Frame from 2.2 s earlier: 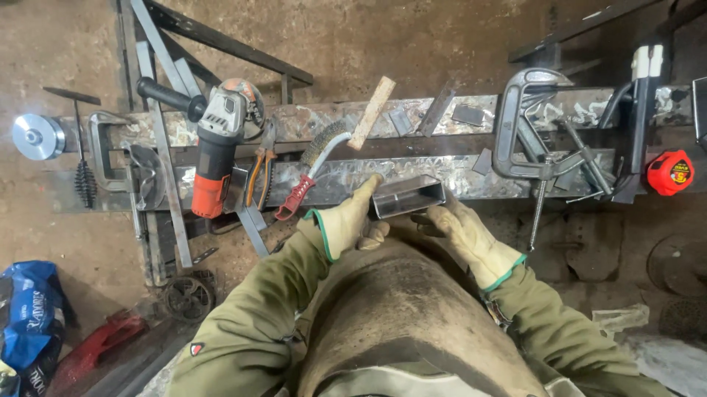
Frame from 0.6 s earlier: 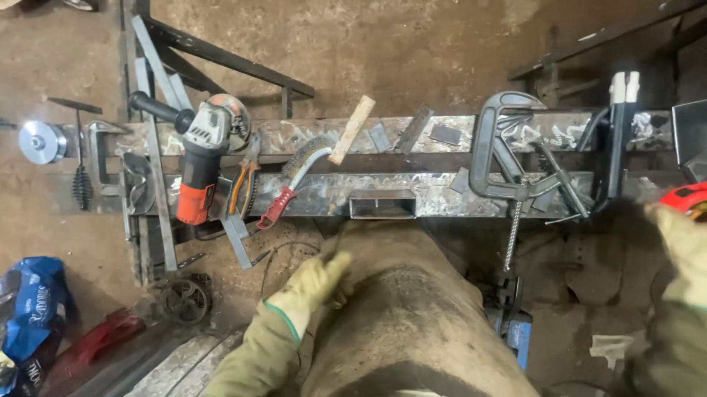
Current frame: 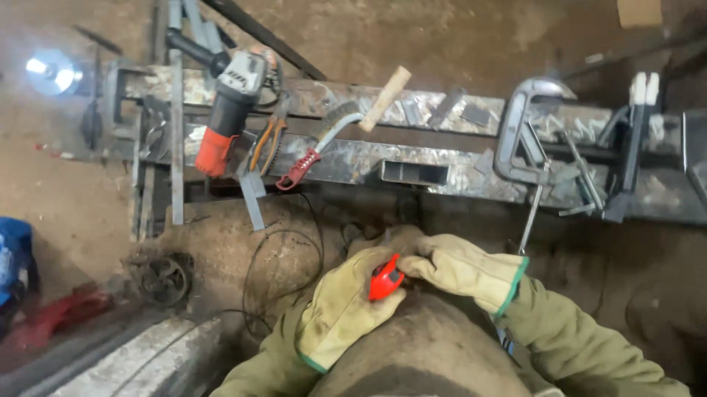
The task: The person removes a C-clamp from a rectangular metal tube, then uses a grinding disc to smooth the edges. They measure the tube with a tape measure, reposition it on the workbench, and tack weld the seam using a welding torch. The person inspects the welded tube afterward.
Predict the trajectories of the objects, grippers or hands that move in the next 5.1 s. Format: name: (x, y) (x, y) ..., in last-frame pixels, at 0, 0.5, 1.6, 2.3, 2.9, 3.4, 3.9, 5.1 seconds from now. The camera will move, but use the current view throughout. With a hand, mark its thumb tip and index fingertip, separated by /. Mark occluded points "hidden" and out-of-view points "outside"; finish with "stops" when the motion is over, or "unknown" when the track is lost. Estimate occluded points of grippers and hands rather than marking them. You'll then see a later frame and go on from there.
red tape measure: (386, 280) (362, 314) (368, 256) stops
left hand: (401, 297)/(392, 252) (372, 308)/(359, 281) (369, 260)/(367, 262) stops
right hand: (408, 260)/(409, 259) (446, 182)/(443, 178) (407, 199)/(398, 146) stops

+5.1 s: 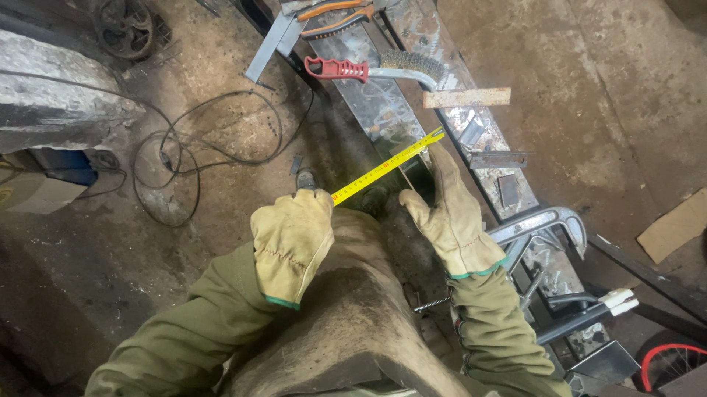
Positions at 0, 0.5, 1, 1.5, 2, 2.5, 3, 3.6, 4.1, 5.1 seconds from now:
red tape measure: (321, 205) (321, 205) (324, 220) (350, 244) (354, 242) (346, 242) (345, 243) (346, 243) (346, 242) (355, 240)
left hand: (322, 206)/(316, 208) (316, 210)/(314, 209) (326, 222)/(322, 223) (351, 241)/(342, 246) (351, 239)/(344, 240) (295, 182)/(292, 184) (302, 181)/(299, 182) (305, 184)/(302, 184) (306, 184)/(303, 183) (354, 240)/(348, 235)
right hand: (398, 196)/(436, 144) (398, 196)/(436, 144) (403, 221)/(460, 155) (422, 230)/(461, 177) (426, 227)/(463, 183) (428, 227)/(464, 184) (427, 227)/(464, 185) (427, 226)/(465, 183) (427, 225)/(464, 183) (432, 233)/(480, 188)

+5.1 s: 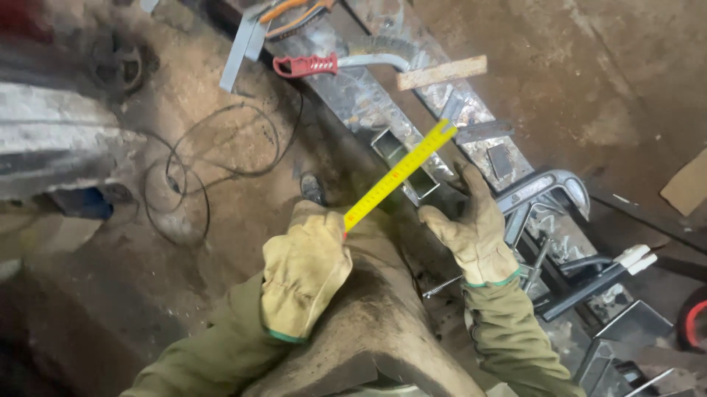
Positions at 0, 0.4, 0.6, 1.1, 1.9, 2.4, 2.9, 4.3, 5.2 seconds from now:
red tape measure: (336, 235) (292, 203) (293, 160) (328, 106) (389, 9) stops
left hand: (337, 235)/(331, 231) (305, 200)/(295, 177) (294, 165)/(287, 138) (388, 14)/(396, 0) (386, 13)/outside (384, 149)/(418, 105) (390, 154)/(412, 117) (383, 137)/(386, 122) (405, 113)/(382, 133)
right hand: (420, 218)/(462, 166) (477, 205)/(483, 189) (426, 211)/(468, 191) (339, 216)/(370, 207) (383, 220)/(410, 214) (421, 206)/(445, 200) (430, 185)/(465, 174) (440, 181)/(450, 178) (455, 191)/(414, 191)

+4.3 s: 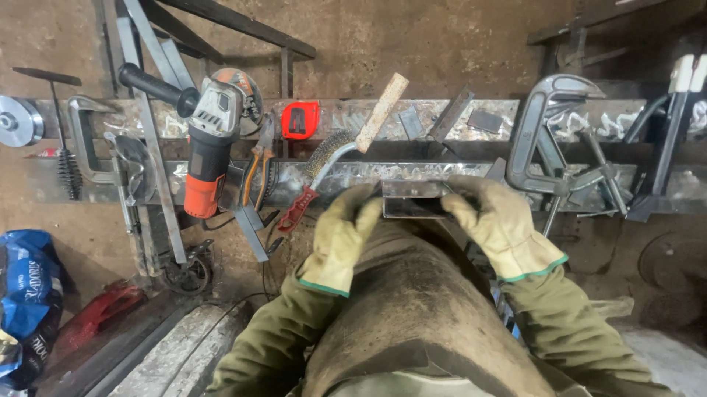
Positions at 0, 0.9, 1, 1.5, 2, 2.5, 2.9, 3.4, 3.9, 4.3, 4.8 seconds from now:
left hand: (379, 206)/(371, 189) (377, 180)/(376, 193) (381, 181)/(378, 194) (371, 188)/(372, 172) (393, 208)/(383, 181) (390, 212)/(376, 185) (396, 211)/(379, 183) (396, 211)/(380, 185) (396, 210)/(379, 183) (369, 200)/(377, 188) (382, 205)/(386, 193)
right hand: (447, 198)/(453, 185) (467, 178)/(439, 206) (461, 177)/(433, 204) (454, 205)/(465, 185) (447, 204)/(455, 189) (444, 197)/(454, 187) (443, 197)/(451, 190) (443, 197)/(448, 189) (443, 199)/(450, 191) (442, 204)/(451, 189) (443, 230)/(458, 194)

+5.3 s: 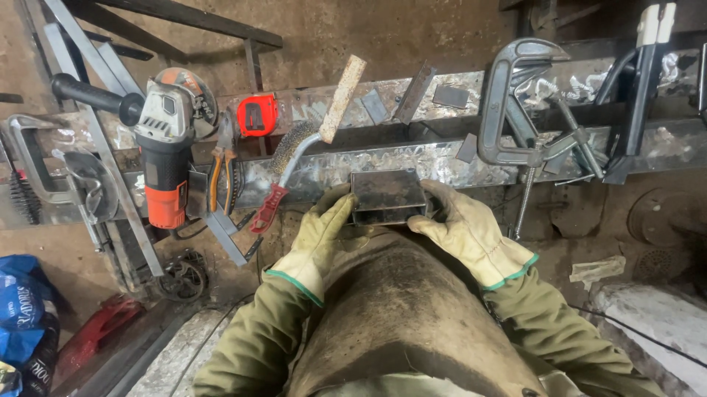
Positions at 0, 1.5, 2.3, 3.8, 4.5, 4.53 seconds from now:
rectangular steel tube: (389, 197) (387, 198) (385, 197) (375, 229) stops
left hand: (346, 206)/(354, 193) (341, 196)/(350, 192) (330, 190)/(338, 185) (352, 279)/(339, 213) (346, 258)/(326, 200) (343, 253)/(327, 198)
right hand: (408, 226)/(422, 185) (427, 190)/(425, 183) (424, 187)/(428, 177) (444, 241)/(432, 176) (423, 230)/(405, 202) (421, 223)/(402, 200)

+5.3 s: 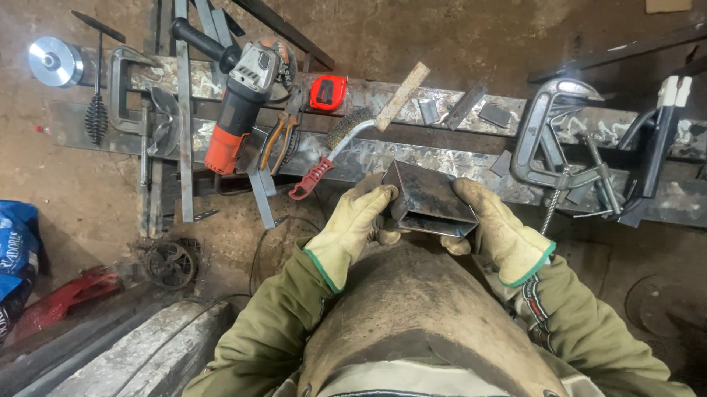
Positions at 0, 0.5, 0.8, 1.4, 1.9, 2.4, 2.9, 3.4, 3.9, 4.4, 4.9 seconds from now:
rectangular steel tube: (429, 198) (432, 198) (431, 195) (416, 197) (411, 205) (406, 213) (401, 204) (397, 211) (390, 213) (393, 216) (408, 208)
left hand: (389, 189)/(397, 179) (386, 193)/(395, 180) (407, 245)/(403, 162) (423, 220)/(402, 158) (409, 225)/(395, 170) (388, 218)/(398, 195) (365, 181)/(391, 179) (373, 212)/(375, 184) (385, 239)/(396, 190) (387, 240)/(398, 193) (395, 207)/(395, 187)
right hand: (461, 181)/(438, 192) (466, 180)/(436, 187) (471, 182)/(436, 190) (454, 198)/(426, 215) (450, 214)/(443, 209) (437, 203)/(421, 184) (444, 202)/(430, 183) (436, 225)/(422, 196) (421, 253)/(431, 196) (425, 253)/(431, 199) (443, 222)/(426, 193)

